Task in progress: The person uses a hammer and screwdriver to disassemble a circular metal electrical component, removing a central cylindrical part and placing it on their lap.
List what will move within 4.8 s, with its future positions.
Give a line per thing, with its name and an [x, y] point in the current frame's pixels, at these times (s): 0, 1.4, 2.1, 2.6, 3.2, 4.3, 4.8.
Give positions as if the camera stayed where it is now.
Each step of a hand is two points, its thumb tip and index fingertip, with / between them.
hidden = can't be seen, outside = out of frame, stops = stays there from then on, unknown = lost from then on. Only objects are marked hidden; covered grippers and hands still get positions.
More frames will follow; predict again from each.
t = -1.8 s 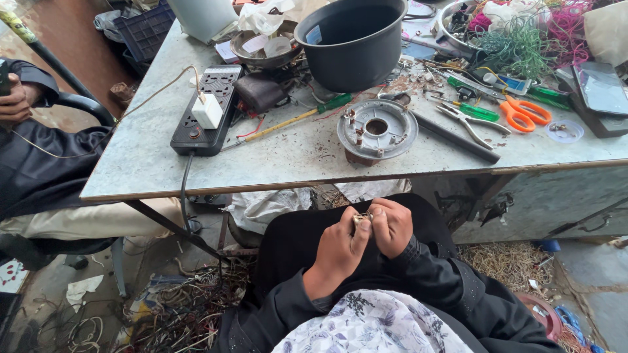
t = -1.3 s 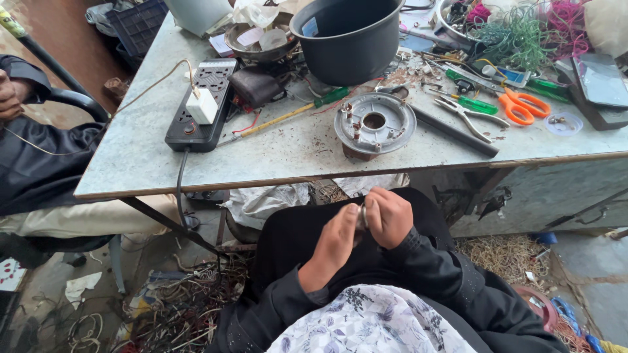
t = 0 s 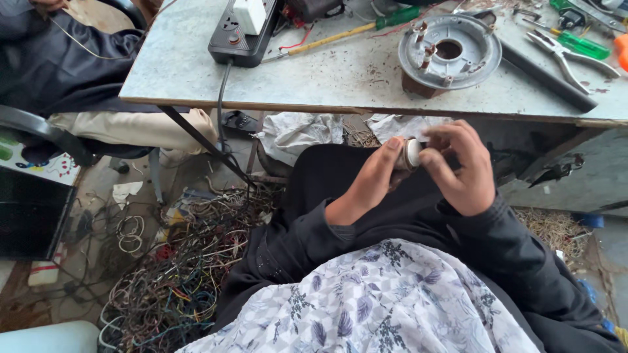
small cylindrical metal thermostat: [411, 154] [456, 162] [497, 187] [508, 195] [505, 197] [437, 144] [408, 143]
left hand: [395, 141]/[415, 157] [465, 190]/[458, 142] [508, 222]/[512, 165] [520, 231]/[527, 176] [517, 222]/[542, 183] [412, 128]/[443, 125] [396, 142]/[407, 116]
right hand: [427, 152]/[427, 139] [482, 186]/[479, 142] [509, 205]/[518, 172] [522, 211]/[526, 180] [535, 192]/[505, 172] [544, 157]/[490, 149] [466, 150]/[440, 132]

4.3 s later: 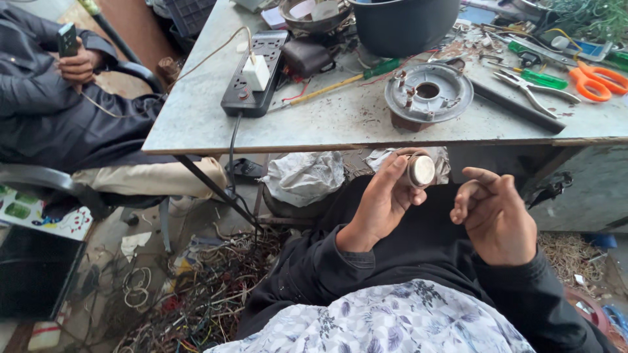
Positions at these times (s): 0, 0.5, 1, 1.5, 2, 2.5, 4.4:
small cylindrical metal thermostat: [419, 171] [395, 172] [363, 178] [351, 182] [365, 188] [371, 191] [350, 165]
left hand: [397, 158]/[422, 155] [384, 170]/[392, 150] [367, 186]/[363, 160] [356, 188]/[352, 167] [368, 189]/[368, 173] [376, 192]/[373, 176] [335, 159]/[348, 147]
right hand: [512, 177]/[467, 174] [445, 174]/[422, 162] [384, 187]/[376, 165] [372, 194]/[362, 170] [379, 201]/[372, 174] [392, 203]/[382, 178] [481, 119]/[480, 98]

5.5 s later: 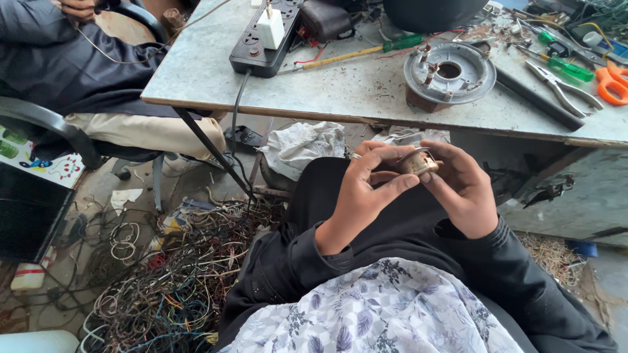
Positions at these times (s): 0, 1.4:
left hand: [415, 181]/[411, 152] [404, 183]/[398, 168]
right hand: [426, 176]/[426, 142] [407, 172]/[432, 155]

